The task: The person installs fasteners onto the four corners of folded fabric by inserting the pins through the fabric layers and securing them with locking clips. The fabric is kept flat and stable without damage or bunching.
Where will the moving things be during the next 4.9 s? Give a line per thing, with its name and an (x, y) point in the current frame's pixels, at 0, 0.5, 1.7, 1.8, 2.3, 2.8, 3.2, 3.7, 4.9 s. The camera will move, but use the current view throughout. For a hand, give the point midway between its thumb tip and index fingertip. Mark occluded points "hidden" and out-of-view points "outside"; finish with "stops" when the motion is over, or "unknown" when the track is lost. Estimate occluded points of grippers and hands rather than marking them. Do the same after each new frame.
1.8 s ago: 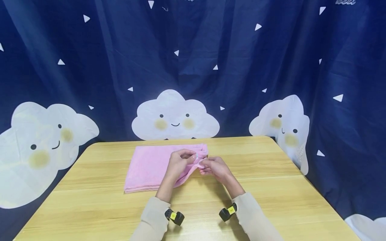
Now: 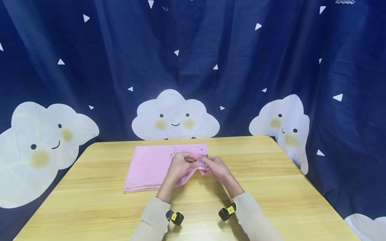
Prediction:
light blue round fastener: (200, 163) (199, 162) (205, 180) stops
light blue round fastener: hidden hidden (183, 153) (184, 153) (189, 160) (199, 164) (199, 168) (200, 171) (206, 173)
left hand: (197, 163) (196, 163) (178, 159) (179, 158) (183, 163) (191, 168) (193, 168) (194, 167) (176, 156)
right hand: (198, 162) (199, 161) (205, 180) (205, 179) (203, 165) (198, 163) (198, 165) (200, 169) (208, 170)

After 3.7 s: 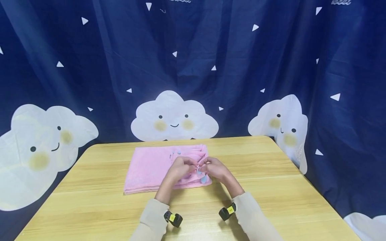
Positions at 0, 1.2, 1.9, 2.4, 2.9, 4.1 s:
light blue round fastener: (179, 153) (179, 153) (188, 158) (194, 164) (198, 166) (202, 177)
left hand: (194, 167) (176, 157) (183, 164) (188, 164) (193, 170) (194, 169)
right hand: (199, 169) (207, 170) (206, 166) (201, 164) (202, 169) (201, 173)

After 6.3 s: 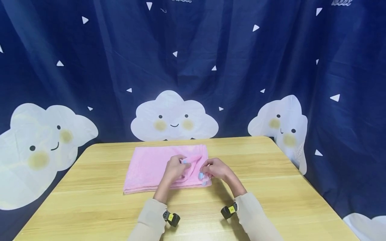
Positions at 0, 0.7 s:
light blue round fastener: (185, 161) (201, 167)
left hand: (188, 164) (199, 167)
right hand: (201, 172) (202, 164)

